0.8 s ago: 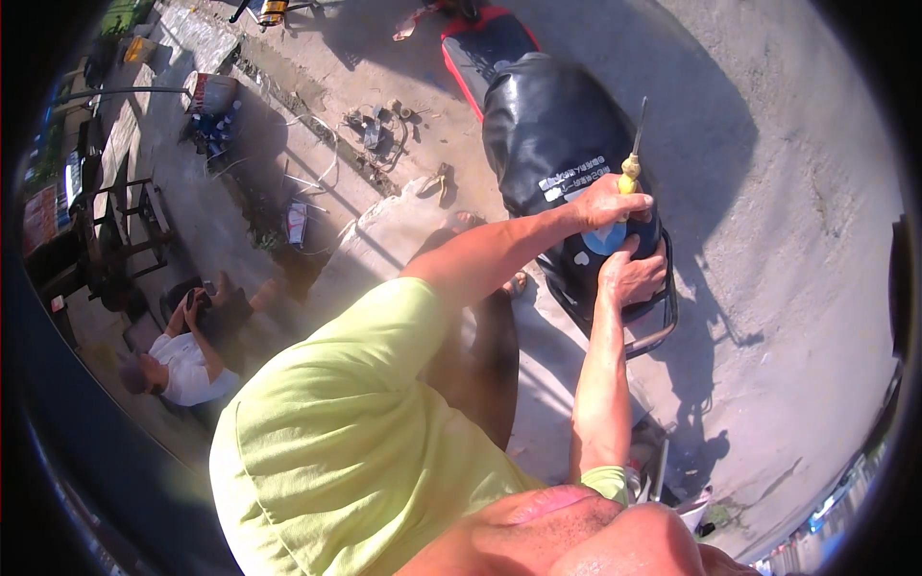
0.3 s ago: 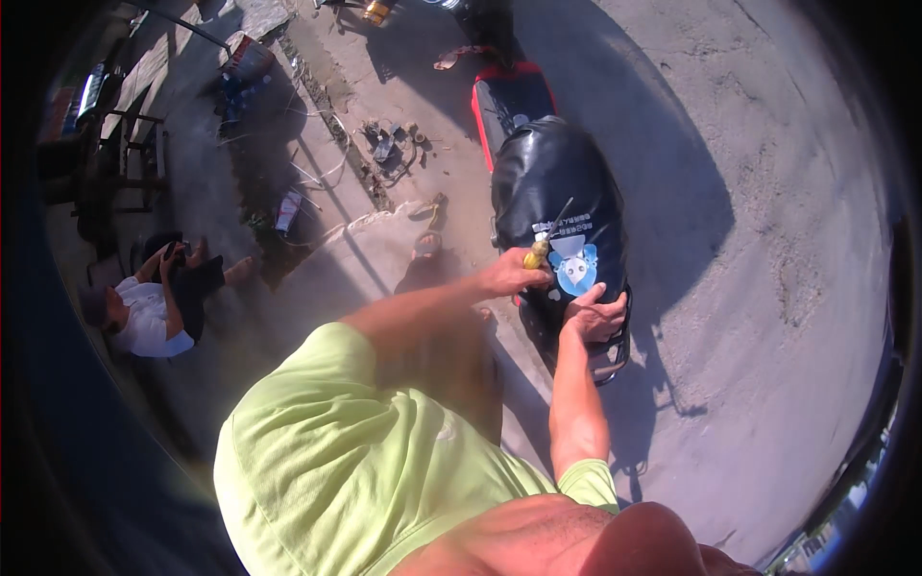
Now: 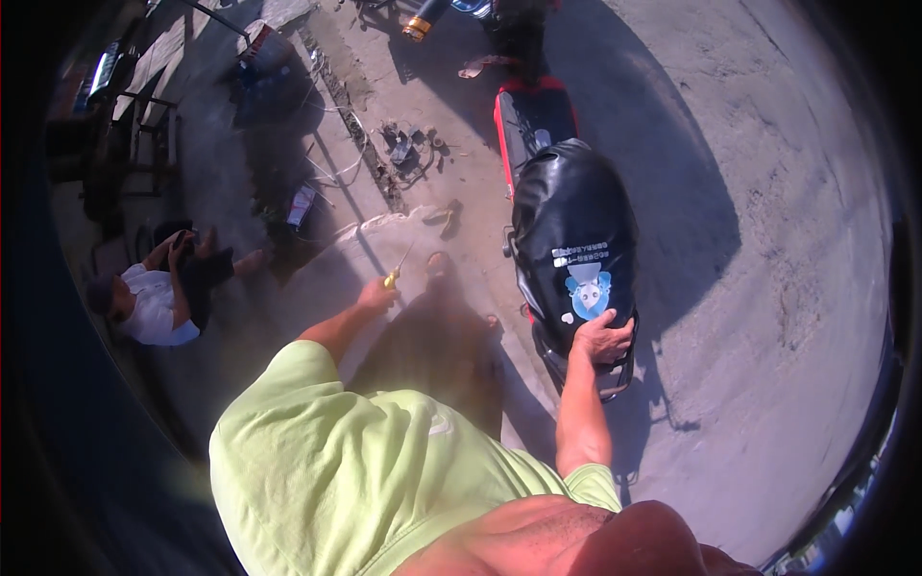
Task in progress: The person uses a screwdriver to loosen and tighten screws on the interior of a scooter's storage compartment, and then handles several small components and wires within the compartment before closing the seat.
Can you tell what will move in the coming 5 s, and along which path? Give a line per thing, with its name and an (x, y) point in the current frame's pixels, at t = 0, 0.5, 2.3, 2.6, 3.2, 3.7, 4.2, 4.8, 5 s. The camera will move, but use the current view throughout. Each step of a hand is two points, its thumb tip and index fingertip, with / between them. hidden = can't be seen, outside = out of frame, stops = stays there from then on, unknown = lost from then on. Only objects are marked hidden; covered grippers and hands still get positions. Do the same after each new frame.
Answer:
yellow-handled screwdriver: (395, 274) (354, 292) (303, 292) (296, 287) (252, 217) (246, 180) (252, 86) (230, 54) (239, 47)
left hand: (388, 294)/(385, 294) (356, 302)/(354, 306) (300, 301)/(301, 306) (301, 289)/(303, 293) (255, 219)/(256, 222) (251, 176)/(254, 177) (253, 83)/(258, 86) (231, 52)/(236, 54) (240, 45)/(244, 46)
right hand: (608, 307)/(628, 317) (608, 307)/(629, 317) (473, 282)/(477, 286) (477, 223)/(477, 233) (332, 83)/(339, 87) (365, 48)/(368, 53) outside outside outside

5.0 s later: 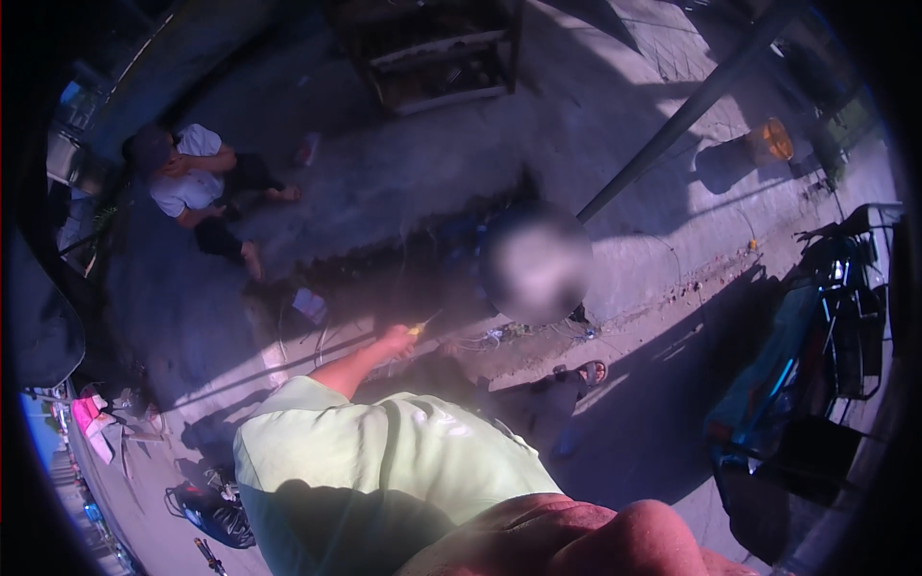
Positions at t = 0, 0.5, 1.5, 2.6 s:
yellow-handled screwdriver: (419, 328) (550, 330) (642, 159) hidden
left hand: (415, 337)/(414, 340) (552, 339)/(544, 337) (647, 158)/(650, 166) (585, 100)/(585, 108)
right hand: (551, 453)/(546, 454) (693, 402)/(688, 403) (739, 261)/(736, 263) (606, 3)/(599, 10)

